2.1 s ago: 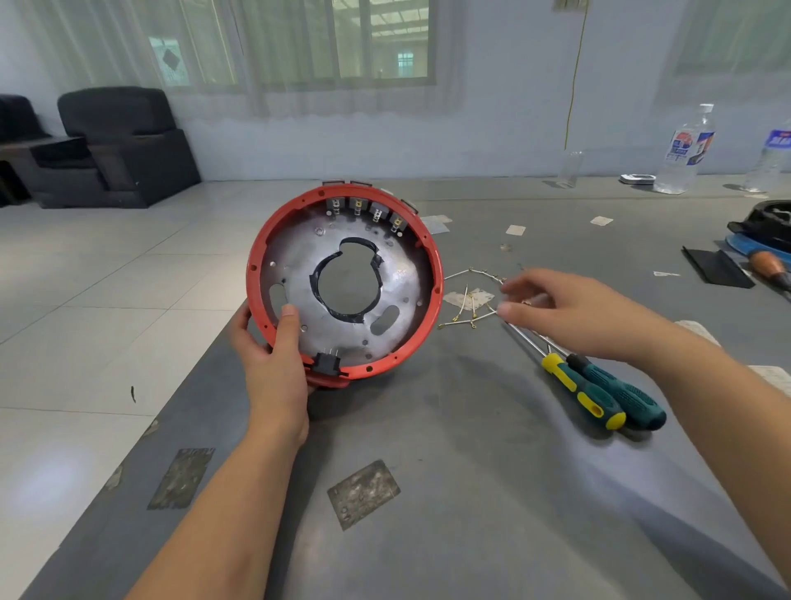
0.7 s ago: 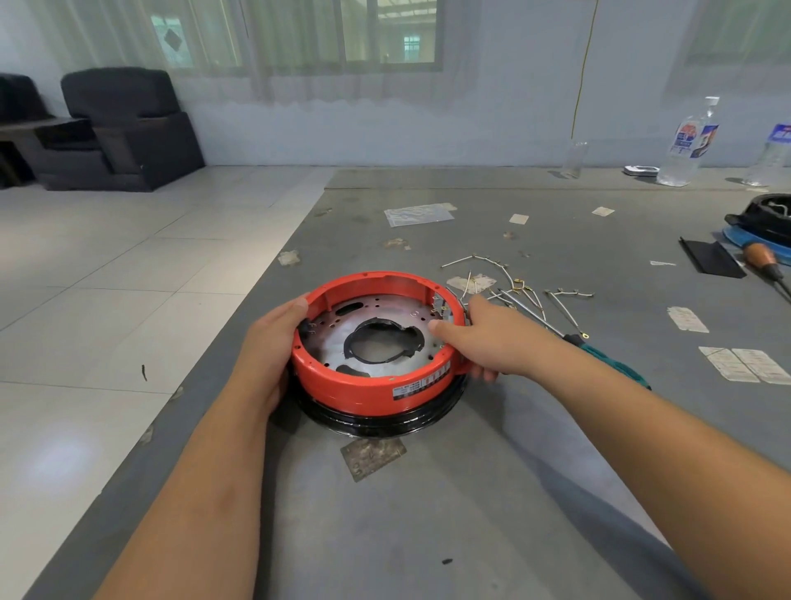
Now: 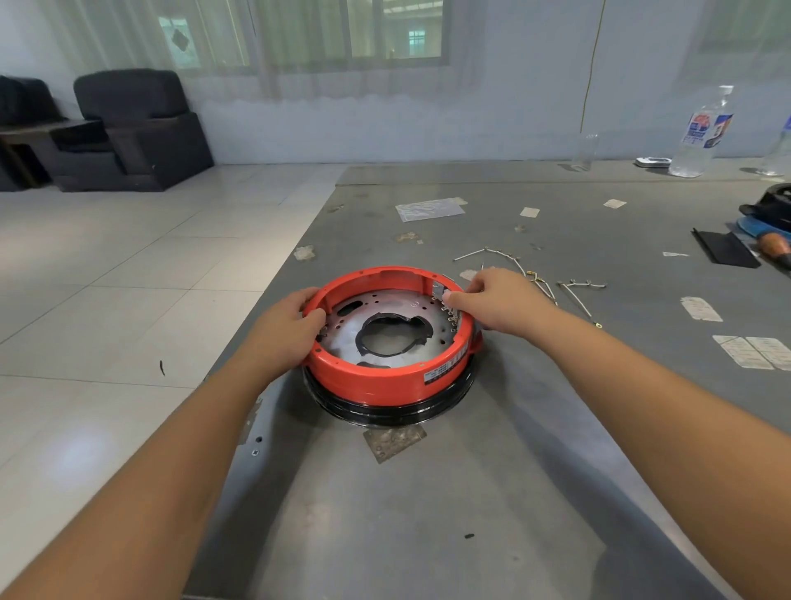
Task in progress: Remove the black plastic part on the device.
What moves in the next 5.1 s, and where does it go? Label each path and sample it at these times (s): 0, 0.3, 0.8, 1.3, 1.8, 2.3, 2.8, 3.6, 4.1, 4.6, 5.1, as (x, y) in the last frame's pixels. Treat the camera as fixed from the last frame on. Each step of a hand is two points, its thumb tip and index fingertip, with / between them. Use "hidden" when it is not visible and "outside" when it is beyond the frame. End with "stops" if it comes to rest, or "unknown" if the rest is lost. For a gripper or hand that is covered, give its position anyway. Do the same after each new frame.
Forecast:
round red device housing with black base: (389, 343) (399, 348) (390, 350) (402, 345) (404, 346) (408, 357) (420, 416) (424, 425) stops
small black plastic socket: (320, 319) (318, 318) (315, 318) (338, 301) (336, 297) (348, 300) (402, 321) (409, 322) stops
left hand: (317, 308)/(331, 292) (403, 312)/(403, 302) (465, 371)/(453, 343) (448, 379)/(453, 341) (431, 318)/(423, 318) (355, 312)/(353, 303) (385, 333)/(403, 317) (389, 311)/(388, 331) (387, 309)/(377, 330) (386, 309)/(384, 329) (383, 310)/(401, 311)
right hand: (444, 294)/(470, 315) (459, 310)/(480, 330) (452, 303)/(445, 285) (468, 313)/(473, 304) (462, 314)/(463, 300) (468, 328)/(486, 313) (417, 332)/(418, 316) (390, 348)/(398, 319) (405, 329)/(407, 316) (402, 327)/(409, 317) (435, 332)/(424, 314)

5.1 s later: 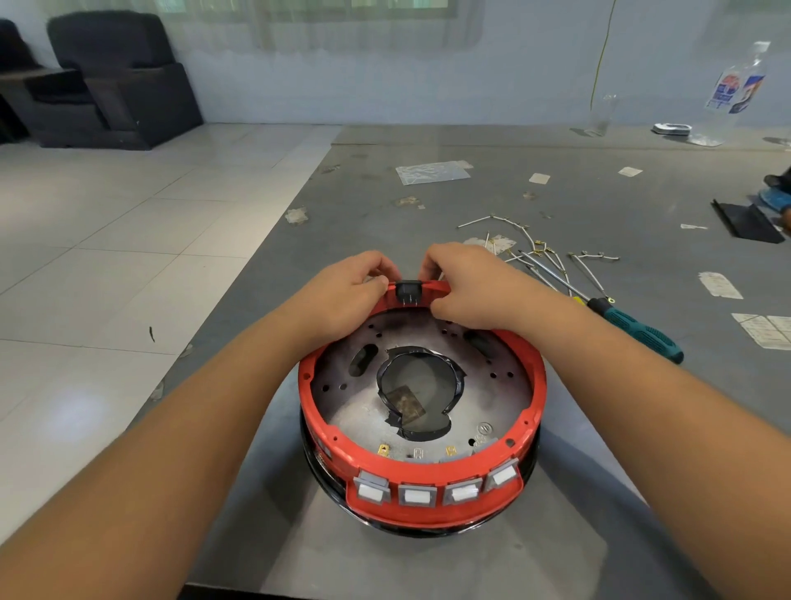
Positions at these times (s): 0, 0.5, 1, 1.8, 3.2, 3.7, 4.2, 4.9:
left hand: (381, 278)/(401, 279) (416, 301)/(410, 289) (412, 299)/(403, 285) (411, 299)/(400, 283) (409, 315)/(409, 274) (384, 298)/(384, 305) (385, 297)/(383, 306) (382, 309)/(404, 280)
right hand: (437, 302)/(426, 283) (436, 289)/(430, 289) (430, 294)/(437, 301) (430, 292)/(439, 300) (429, 296)/(417, 285) (401, 297)/(405, 278) (394, 293)/(411, 275) (415, 316)/(417, 271)

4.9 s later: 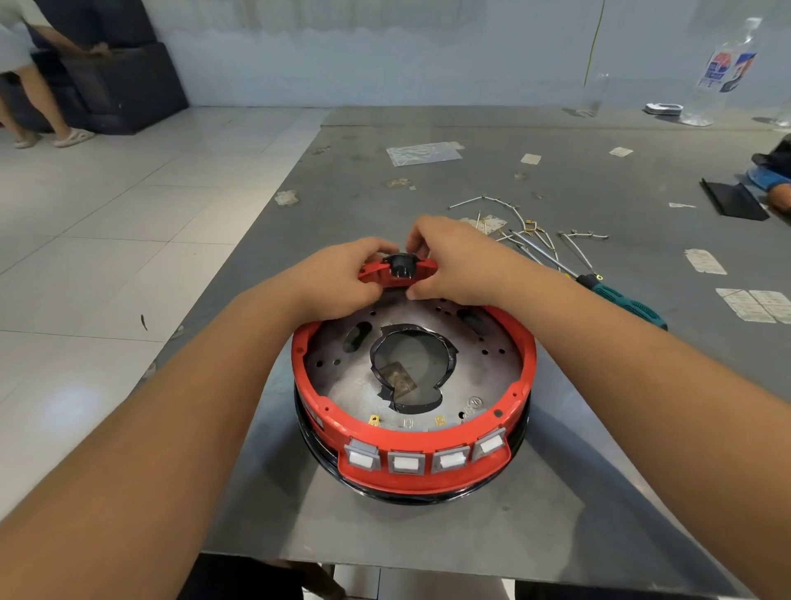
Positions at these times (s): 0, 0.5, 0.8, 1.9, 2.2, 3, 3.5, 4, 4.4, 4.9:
small black plastic socket: (402, 264) (412, 270) (414, 267) (413, 251) (410, 262) (403, 291) (412, 246) (433, 234) (447, 235) (430, 225)
left hand: (374, 288)/(395, 259) (417, 279)/(408, 266) (417, 279)/(403, 267) (426, 268)/(399, 257) (412, 244)/(409, 250) (371, 232)/(393, 232) (388, 237)/(411, 228) (424, 228)/(420, 233) (403, 257)/(410, 258) (407, 265)/(414, 265)
right hand: (406, 294)/(408, 249) (432, 275)/(432, 279) (425, 263)/(427, 281) (428, 260)/(415, 269) (434, 241)/(417, 250) (402, 308)/(390, 277) (422, 241)/(420, 220) (434, 248)/(429, 227) (449, 240)/(451, 232) (433, 232)/(434, 222)

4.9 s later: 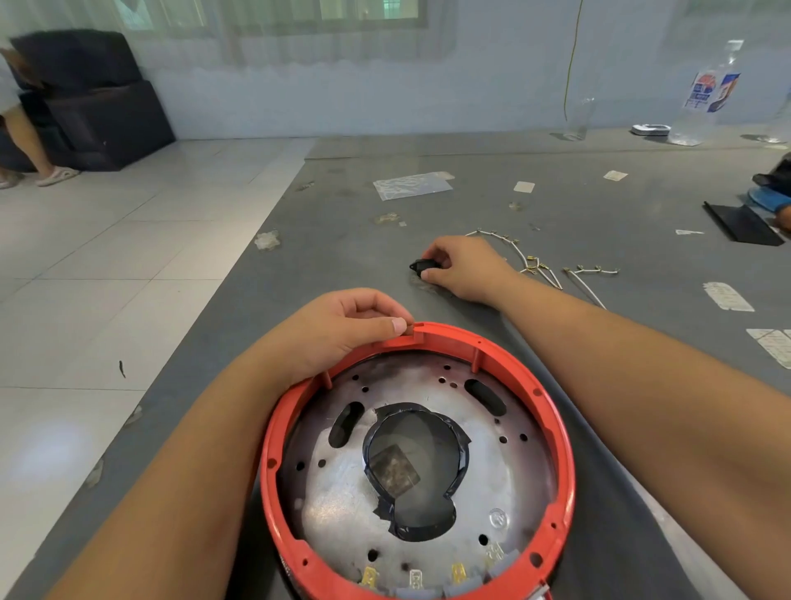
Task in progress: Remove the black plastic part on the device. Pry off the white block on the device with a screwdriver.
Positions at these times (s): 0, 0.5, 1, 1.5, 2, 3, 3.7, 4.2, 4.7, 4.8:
round red device housing with black base: (417, 471) (415, 475) (394, 410) (378, 402) (365, 401) (364, 401) (364, 401) (362, 399) (359, 375) (357, 374)
teal and black screwdriver: (629, 346) (629, 346) (629, 346) (629, 346) (629, 346) (549, 316) (532, 229) (578, 184) (578, 152) (573, 156)
left hand: (401, 325)/(408, 325) (408, 339)/(415, 321) (310, 325)/(318, 304) (379, 327)/(388, 295) (433, 332)/(440, 291) (407, 283)/(428, 221) (426, 311)/(439, 319) (489, 394)/(466, 352) (474, 399)/(440, 348) (464, 396)/(437, 350)
right hand: (427, 275)/(427, 263) (429, 275)/(433, 268) (462, 303)/(461, 322) (429, 344)/(445, 344) (580, 309)/(584, 310) (518, 291)/(493, 288) (495, 226)/(513, 206) (535, 173)/(542, 161) (537, 148)/(556, 110) (532, 154)/(553, 114)

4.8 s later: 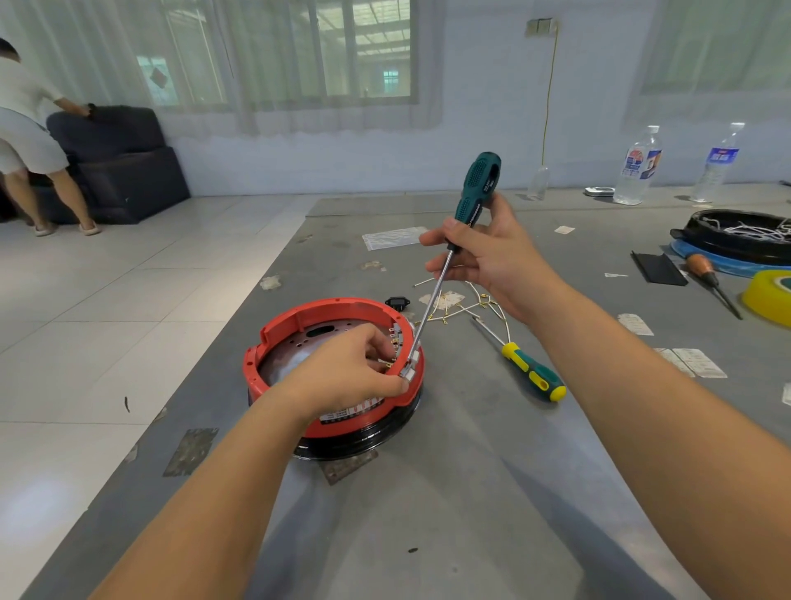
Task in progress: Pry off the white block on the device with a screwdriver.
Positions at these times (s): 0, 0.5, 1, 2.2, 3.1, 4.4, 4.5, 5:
round red device housing with black base: (334, 375) (334, 376) (334, 376) (335, 375) (317, 361) (311, 340) stops
teal and black screwdriver: (460, 226) (453, 227) (392, 227) (502, 259) (502, 321) (469, 367) stops
left hand: (410, 390)/(393, 358) (408, 385)/(392, 365) (408, 385)/(391, 367) (415, 388)/(392, 369) (376, 364)/(364, 363) (313, 354)/(330, 338) stops
right hand: (446, 223)/(462, 197) (439, 222)/(458, 194) (369, 224)/(377, 205) (494, 244)/(495, 249) (500, 301)/(522, 300) (487, 360)/(475, 359) stops

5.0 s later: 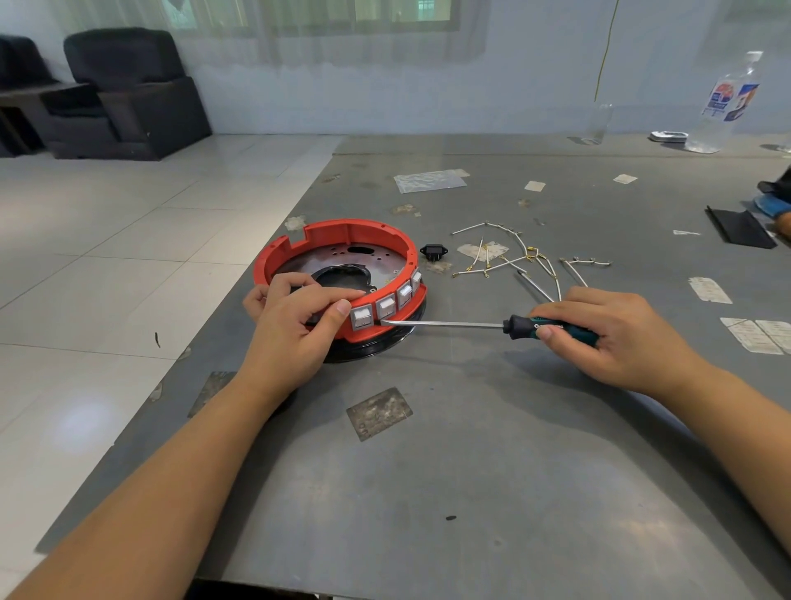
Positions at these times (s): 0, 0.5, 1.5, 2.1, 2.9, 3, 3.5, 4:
teal and black screwdriver: (531, 328) (529, 322) (495, 278) (487, 274) (514, 302) (513, 302) (494, 303) (494, 300)
left hand: (339, 299)/(360, 288) (341, 298)/(360, 288) (343, 296)/(366, 293) (341, 294)/(363, 292) (340, 300)/(370, 291) (342, 298)/(370, 289) (358, 298)/(370, 292) (358, 296)/(368, 292)
right hand: (546, 323)/(531, 318) (536, 324)/(530, 312) (499, 277)/(488, 269) (490, 273)/(480, 268) (518, 299)/(514, 295) (517, 295)/(513, 294) (498, 301)/(491, 296) (493, 297)/(489, 299)

